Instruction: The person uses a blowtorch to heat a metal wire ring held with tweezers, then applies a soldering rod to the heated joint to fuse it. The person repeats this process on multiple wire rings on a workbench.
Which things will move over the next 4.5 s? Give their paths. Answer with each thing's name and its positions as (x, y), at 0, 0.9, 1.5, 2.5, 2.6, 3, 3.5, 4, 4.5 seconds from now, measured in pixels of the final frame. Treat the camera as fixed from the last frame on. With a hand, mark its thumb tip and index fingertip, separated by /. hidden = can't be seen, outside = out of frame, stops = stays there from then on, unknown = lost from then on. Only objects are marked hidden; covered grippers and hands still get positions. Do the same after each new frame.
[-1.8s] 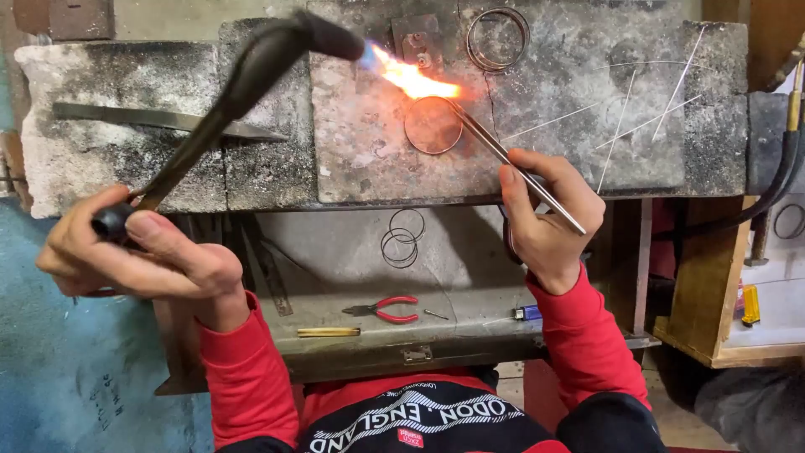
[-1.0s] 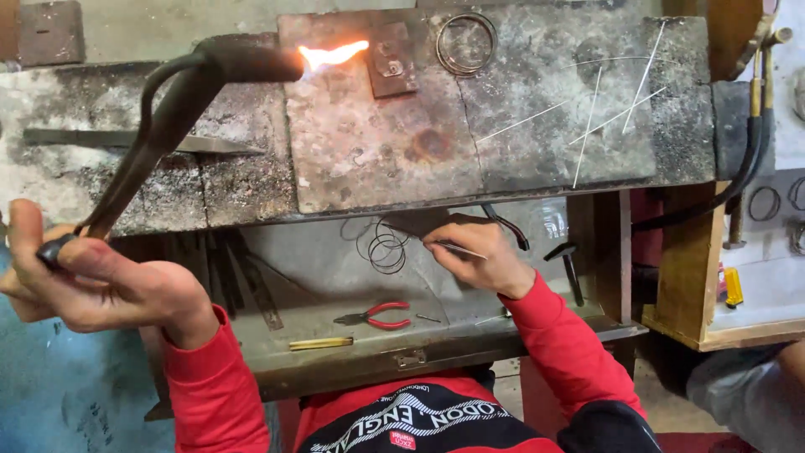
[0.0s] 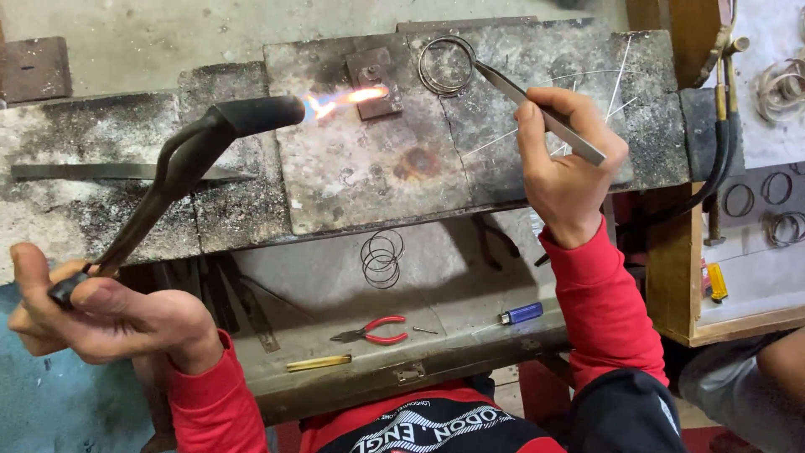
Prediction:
gas blowtorch: (157, 199) (128, 199) (243, 177) (263, 165) (275, 165) (275, 162) (295, 175) (290, 177) (283, 180)
steel tweezers: (541, 113) (538, 105) (478, 131) (487, 186) (485, 186) (492, 182) (494, 180) (490, 184) (482, 226)
metal wire ring: hidden (442, 65) (393, 149) stops
left hand: (83, 295)/(24, 249) (50, 304)/outside (147, 255)/(89, 209) (167, 236)/(136, 195) (181, 238)/(145, 192) (178, 239)/(143, 198) (197, 237)/(157, 193) (191, 250)/(149, 202) (181, 257)/(137, 210)
right hand: (528, 104)/(531, 94) (523, 91)/(525, 88) (463, 146)/(456, 133) (480, 186)/(480, 179) (479, 186)/(477, 182) (486, 185)/(489, 176) (493, 183)/(495, 172) (487, 191)/(489, 172) (474, 224)/(478, 217)

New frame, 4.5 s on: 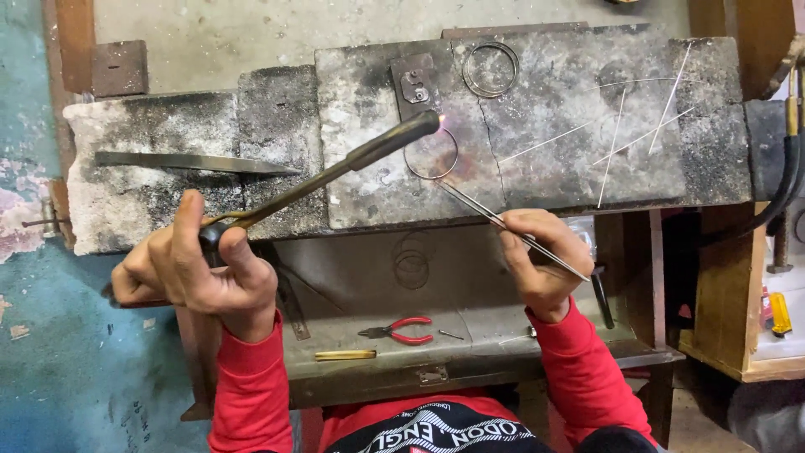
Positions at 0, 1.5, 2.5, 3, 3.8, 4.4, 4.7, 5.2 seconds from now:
gas blowtorch: (324, 176) (303, 174) (307, 189) (290, 171) (335, 168) (344, 189) (323, 187) (316, 196)
steel tweezers: (516, 233) (512, 228) (541, 206) (512, 189) (517, 225) (522, 225) stops
left hand: (230, 241)/(196, 197) (209, 245)/(164, 201) (196, 245)/(167, 203) (194, 236)/(154, 196) (248, 227)/(213, 187) (246, 237)/(214, 195) (217, 236)/(194, 197) (206, 245)/(181, 204)
right hand: (508, 231)/(512, 224) (510, 227)/(515, 222) (541, 203)/(545, 193) (506, 189)/(510, 179) (516, 226)/(517, 218) (521, 225)/(523, 219) stops

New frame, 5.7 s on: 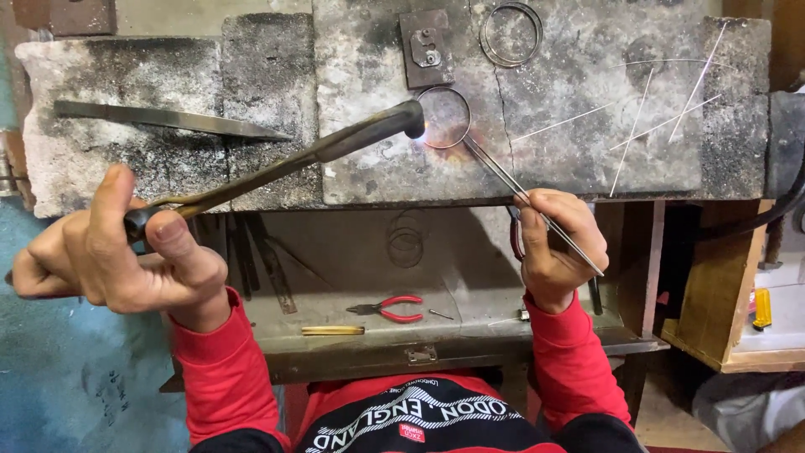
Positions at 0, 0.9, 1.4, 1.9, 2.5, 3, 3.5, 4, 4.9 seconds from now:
gas blowtorch: (287, 166) (280, 149) (319, 168) (316, 161) (330, 166) (357, 186) (356, 176) (355, 175) (353, 157)
steel tweezers: (533, 206) (533, 207) (532, 207) (532, 207) (529, 206) (550, 191) (551, 182) (549, 184) (543, 186)
left hand: (159, 226)/(126, 176) (161, 220)/(122, 165) (197, 220)/(163, 170) (196, 219)/(159, 167) (210, 215)/(180, 165) (270, 227)/(235, 185) (269, 211)/(240, 177) (272, 210)/(245, 174) (260, 213)/(225, 174)
right hand: (531, 206)/(536, 202) (532, 207)/(536, 204) (529, 210)/(535, 205) (527, 210)/(532, 203) (525, 208)/(529, 202) (552, 188)/(552, 175) (552, 174)/(549, 167) (549, 176)/(546, 171) (547, 180)/(545, 177)

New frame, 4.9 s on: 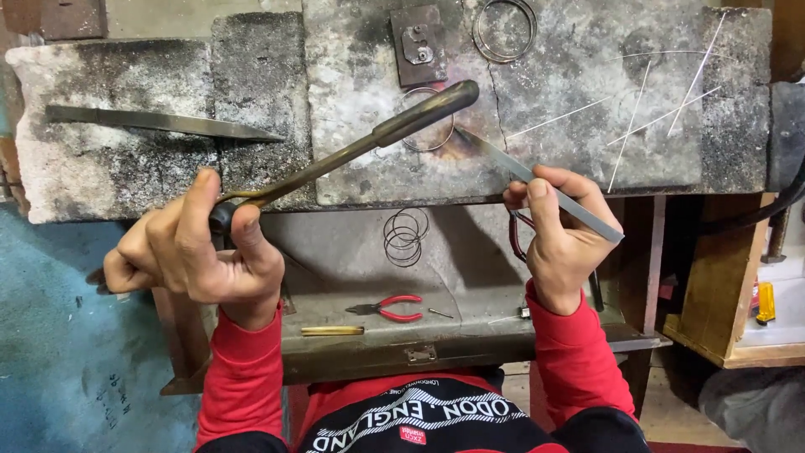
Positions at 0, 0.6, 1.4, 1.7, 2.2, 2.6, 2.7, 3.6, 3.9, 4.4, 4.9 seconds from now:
gas blowtorch: (342, 157) (289, 151) (317, 172) (220, 139) (248, 147) (262, 151) (291, 165) (315, 165) stops
steel tweezers: (538, 184) (537, 182) (547, 181) (517, 154) (537, 192) (523, 173) (527, 180) (492, 205) (503, 199) stops
left hand: (247, 216)/(211, 178) (179, 230)/(145, 189) (197, 233)/(165, 190) (113, 238)/(72, 199) (137, 234)/(101, 189) (149, 233)/(114, 187) (170, 234)/(144, 188) (220, 214)/(193, 173) stops
right hand: (542, 178)/(539, 174) (539, 177)/(537, 174) (547, 182)/(551, 170) (511, 155)/(516, 141) (536, 190)/(538, 176) (520, 169)/(518, 164) (523, 174)/(521, 166) (495, 211)/(497, 211) (498, 200)/(502, 198) stops

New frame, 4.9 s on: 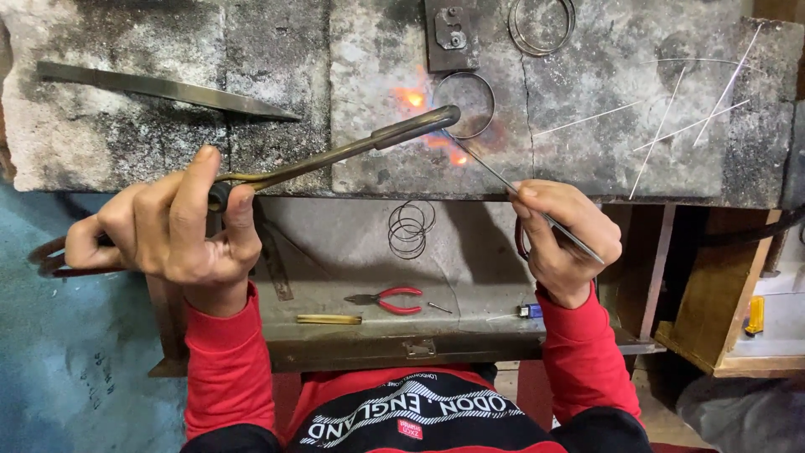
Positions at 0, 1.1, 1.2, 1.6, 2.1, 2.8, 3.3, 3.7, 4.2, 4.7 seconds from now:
gas blowtorch: (340, 152) (278, 157) (273, 150) (295, 134) (357, 142) (327, 131) (296, 155) (298, 178) (291, 162) (382, 136)
steel tweezers: (523, 196) (531, 199) (531, 198) (533, 199) (534, 199) (541, 201) stops
left hand: (238, 195)/(212, 152) (148, 231)/(107, 174) (142, 229)/(104, 171) (170, 204)/(128, 153) (227, 200)/(182, 147) (200, 201)/(151, 146) (162, 233)/(118, 176) (168, 249)/(119, 190) (168, 233)/(131, 183) (262, 191)/(219, 138)
right hand: (519, 199)/(524, 197) (525, 195)/(527, 198) (526, 195)/(530, 197) (527, 196)/(531, 196) (528, 193)/(532, 198) stops

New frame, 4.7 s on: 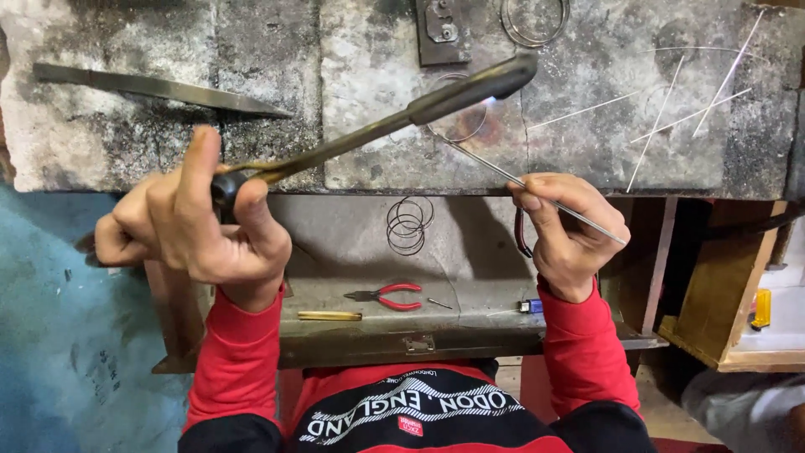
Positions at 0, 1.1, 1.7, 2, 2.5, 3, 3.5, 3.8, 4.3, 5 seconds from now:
gas blowtorch: (371, 132) (366, 159) (364, 169) (349, 166) (359, 134) (353, 117) (307, 126) (393, 148) (294, 138) (309, 155)
left hand: (250, 188)/(207, 136) (235, 215)/(196, 158) (227, 229)/(173, 162) (209, 224)/(169, 169) (233, 212)/(187, 166) (226, 188)/(187, 147) (161, 205)/(133, 158) (273, 206)/(238, 158) (159, 208)/(133, 163) (181, 213)/(150, 165)

